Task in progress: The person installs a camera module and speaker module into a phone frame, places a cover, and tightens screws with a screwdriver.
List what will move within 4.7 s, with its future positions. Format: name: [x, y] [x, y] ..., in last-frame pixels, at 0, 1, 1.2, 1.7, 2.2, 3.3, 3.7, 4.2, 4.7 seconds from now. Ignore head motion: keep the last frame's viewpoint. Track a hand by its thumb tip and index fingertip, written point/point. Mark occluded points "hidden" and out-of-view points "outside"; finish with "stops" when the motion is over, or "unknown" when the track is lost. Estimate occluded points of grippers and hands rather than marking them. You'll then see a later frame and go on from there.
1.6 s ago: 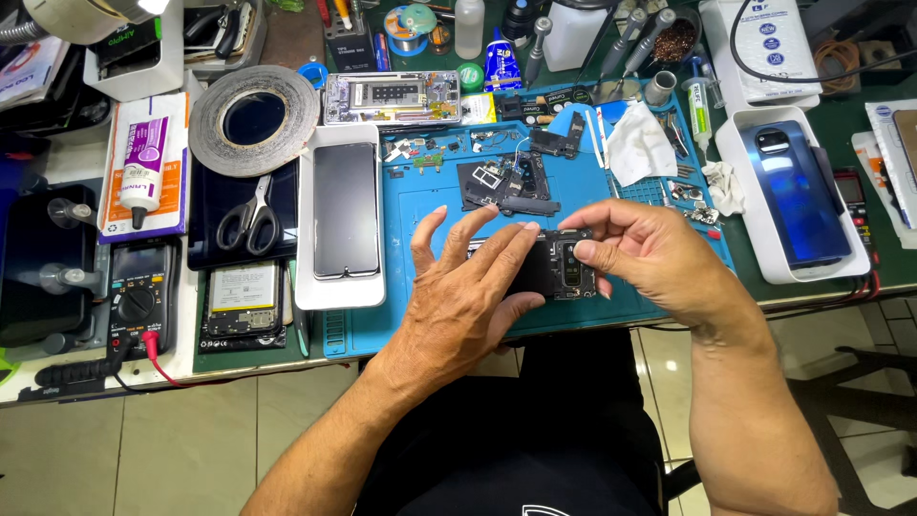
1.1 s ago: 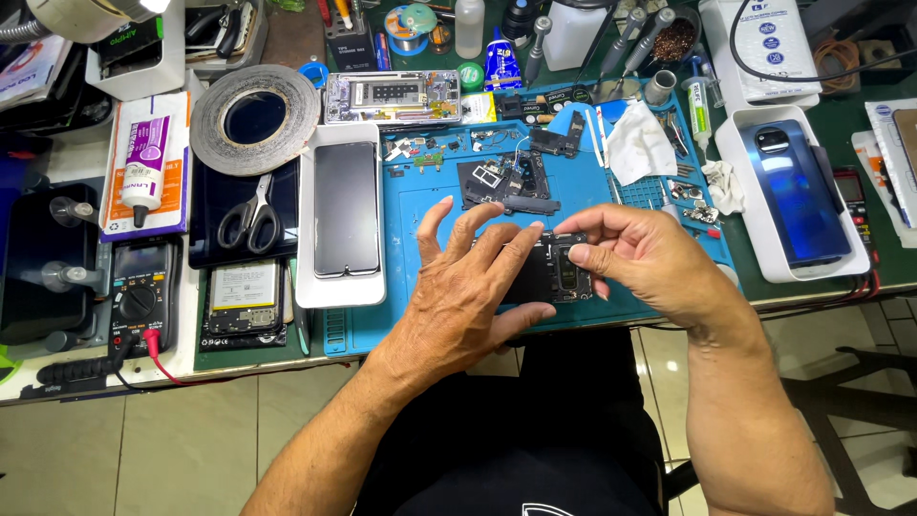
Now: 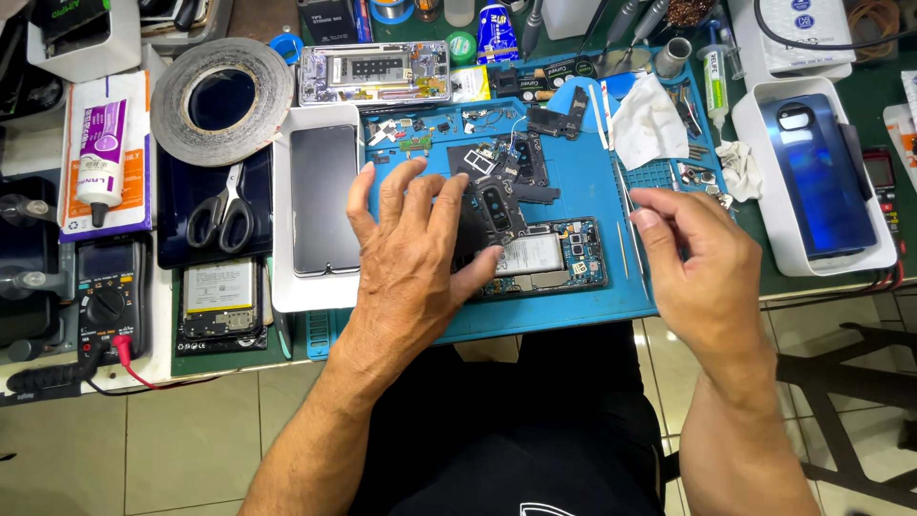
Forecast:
black cover plate with camera lens window: [480, 218] [411, 157] [419, 171] [412, 180] [410, 184] [558, 249] [564, 247] stops
left hand: [495, 251]/[459, 182] [442, 194]/[384, 117] [445, 205]/[388, 134] [438, 215]/[381, 145] [438, 218]/[380, 147] [556, 285]/[541, 220] [562, 283]/[549, 218] [561, 281]/[548, 215] [574, 284]/[555, 229]
right hand: [640, 213]/[636, 195] [650, 214]/[599, 226] [640, 224]/[570, 219] [639, 234]/[560, 219] [635, 237]/[558, 223] [671, 227]/[627, 201] [672, 222]/[626, 206] [665, 217]/[621, 212] [660, 223]/[610, 230]

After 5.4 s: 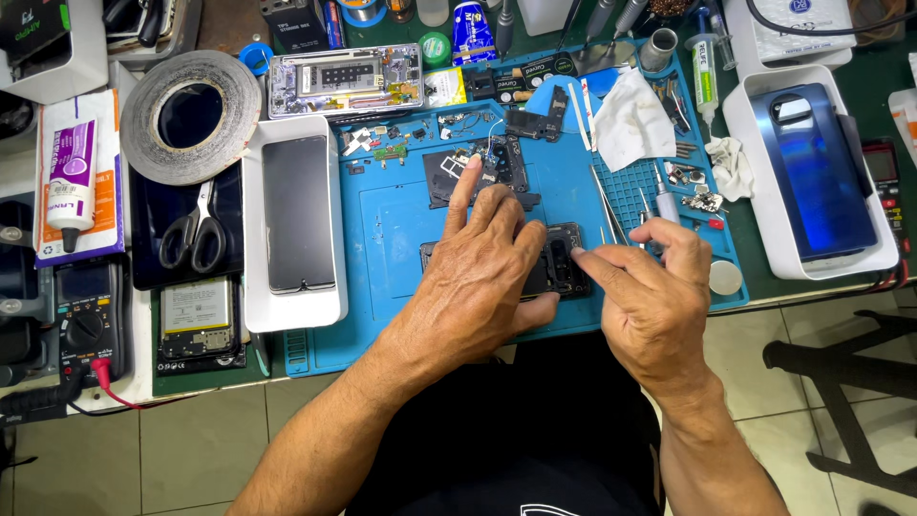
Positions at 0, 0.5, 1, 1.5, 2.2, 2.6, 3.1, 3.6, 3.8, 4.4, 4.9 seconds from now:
black cover plate with camera lens window: [545, 262] [541, 263] [537, 262] [481, 241] [545, 265] [546, 264] [540, 264] [541, 263] [544, 263] [551, 263] [551, 267]
left hand: [552, 295]/[520, 258] [555, 297]/[527, 243] [550, 295]/[525, 220] [497, 275]/[462, 218] [557, 296]/[548, 232] [557, 292]/[543, 239] [554, 295]/[553, 228] [552, 306]/[549, 223] [551, 305]/[544, 227] [578, 334]/[540, 238] [564, 315]/[539, 236]
right hand: [611, 244]/[574, 253] [623, 265]/[573, 265] [629, 264]/[583, 255] [629, 266]/[583, 256] [622, 265]/[582, 256] [621, 265]/[579, 257] [628, 277]/[577, 269] [629, 282]/[576, 268] [632, 289]/[579, 270] [605, 278]/[573, 270] [583, 242]/[552, 230]

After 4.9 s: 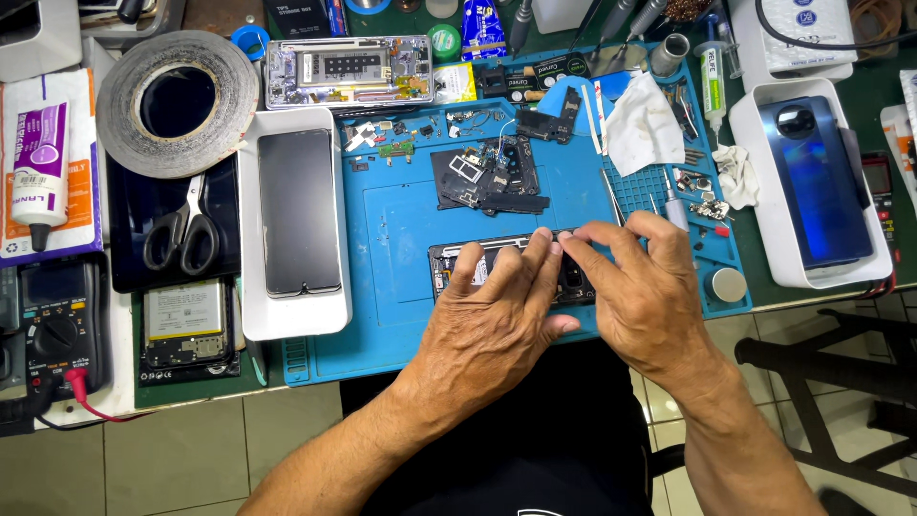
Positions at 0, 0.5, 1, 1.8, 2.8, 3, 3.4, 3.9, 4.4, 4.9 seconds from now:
black cover plate with camera lens window: [562, 272] [552, 268] [545, 268] [550, 269] [543, 270] [532, 274] stops
left hand: [579, 323]/[555, 242] [544, 319]/[552, 260] [534, 341]/[552, 300] [559, 364]/[547, 315] [508, 327]/[486, 300] [473, 315]/[445, 279] [548, 400]/[492, 276] [561, 380]/[507, 268] [563, 375]/[510, 264] [463, 312]/[455, 277]
right hand: [599, 249]/[567, 236] [634, 297]/[579, 288] [619, 315]/[568, 297] [644, 306]/[584, 296] [607, 306]/[559, 300] [616, 306]/[558, 299] [588, 305]/[553, 302] [599, 282]/[553, 261] [600, 259]/[556, 246] [513, 210]/[513, 190]

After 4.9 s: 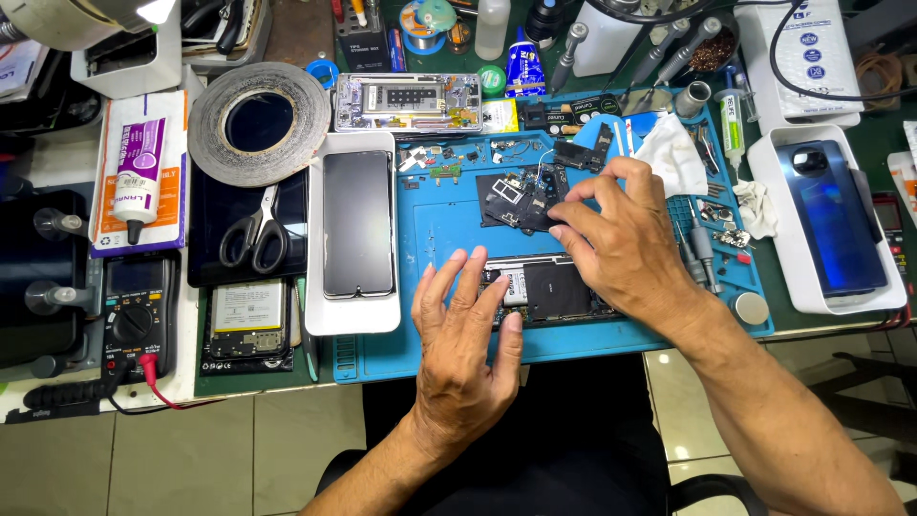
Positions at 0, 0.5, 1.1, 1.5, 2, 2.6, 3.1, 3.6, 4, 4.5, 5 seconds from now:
black cover plate with camera lens window: [562, 288] [562, 288] [562, 288] [562, 288] [562, 288] [562, 288] [562, 288] [560, 291] [569, 290] [604, 283] [598, 272]
narrow black plastic strip module: [553, 224] [557, 224] [534, 269] [535, 286] [516, 304] [506, 318] [504, 318] [506, 316] [509, 307] [546, 317] [555, 315]
left hand: [512, 315]/[507, 282] [506, 316]/[505, 287] [502, 295]/[505, 255] [517, 301]/[523, 271] [481, 315]/[487, 286] [474, 330]/[480, 298] [468, 328]/[480, 301] [473, 323]/[480, 297] [480, 318]/[489, 294] [519, 271]/[538, 267] [587, 307]/[578, 280]
right hand: [553, 228]/[555, 210] [550, 233]/[557, 213] [557, 265]/[542, 254] [553, 278]/[534, 252] [570, 269]/[553, 229] [586, 285]/[566, 252] [590, 287]/[570, 258] [566, 320]/[527, 288] [558, 315]/[532, 280] [582, 309]/[573, 295] [588, 287]/[585, 286]

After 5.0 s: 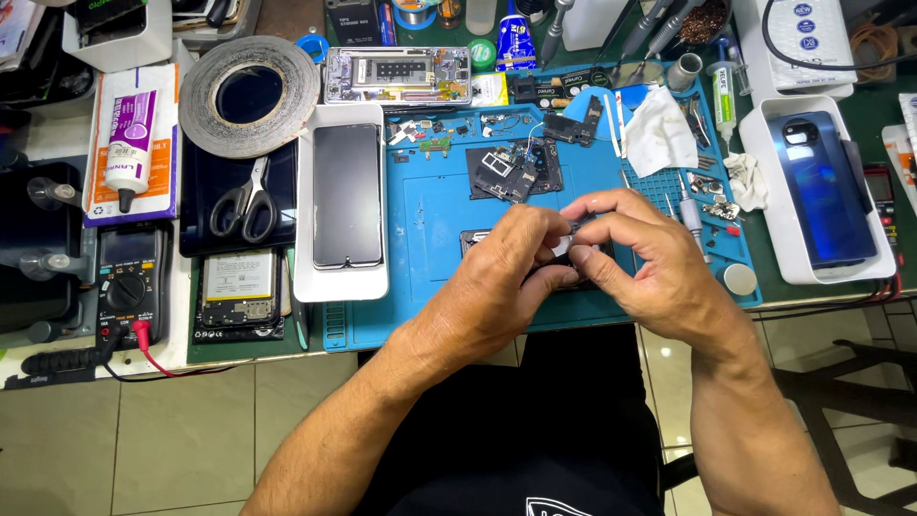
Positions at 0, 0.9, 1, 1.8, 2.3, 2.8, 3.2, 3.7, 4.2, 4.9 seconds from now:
black cover plate with camera lens window: [586, 241] [580, 249] [582, 246] [579, 249] [587, 247] [588, 244] [578, 240] [527, 255] [527, 255] [549, 249]
narrow black plastic strip module: [541, 281] [557, 278] [560, 277] hidden hidden hidden hidden hidden [536, 235] [497, 263]
left hand: [573, 273]/[563, 244] [496, 281]/[523, 266] [506, 287]/[533, 272] [510, 293]/[541, 290] [526, 288]/[540, 304] [534, 278]/[547, 294] [509, 283]/[530, 262] [500, 252]/[477, 185] [497, 265]/[501, 240] [451, 281]/[470, 261]
right hand: [574, 253]/[572, 252] [576, 233]/[560, 218] [575, 232]/[558, 211] [605, 229]/[588, 208] [611, 274]/[595, 240] [612, 273]/[594, 240] [592, 271]/[577, 251] [526, 274]/[525, 209] [537, 244]/[539, 221] [538, 290]/[519, 212]

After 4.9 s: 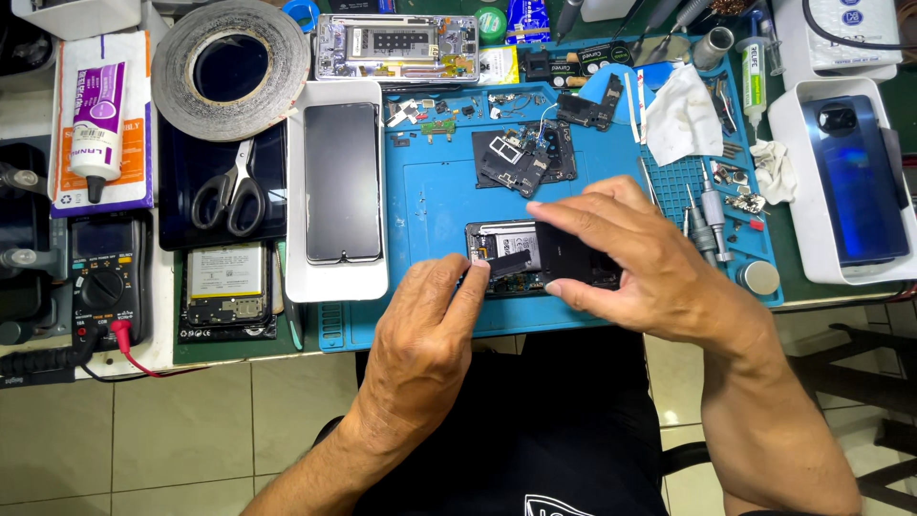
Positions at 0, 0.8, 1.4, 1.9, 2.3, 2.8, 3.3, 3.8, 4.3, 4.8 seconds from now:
black cover plate with camera lens window: [570, 254] [607, 245] [620, 245] [600, 249] [601, 248] [591, 249] [582, 245] [567, 240] stops
narrow black plastic strip module: [509, 264] [578, 272] [583, 273] hidden hidden hidden hidden hidden hidden hidden
left hand: [457, 282]/[479, 260] [534, 280]/[554, 265] [543, 284]/[556, 271] [533, 286]/[544, 301] [539, 282]/[557, 279] [522, 299]/[556, 277] [556, 322]/[541, 282] [553, 322]/[536, 292] [590, 350]/[558, 267] [576, 346]/[549, 273]
right hand: [550, 290]/[533, 206] [608, 265]/[600, 183] [607, 263]/[594, 185] [625, 267]/[603, 221] [634, 288]/[605, 272] [641, 292]/[600, 267] [627, 289]/[580, 269] [625, 293]/[581, 266] [598, 271]/[579, 243] [561, 271]/[548, 232]

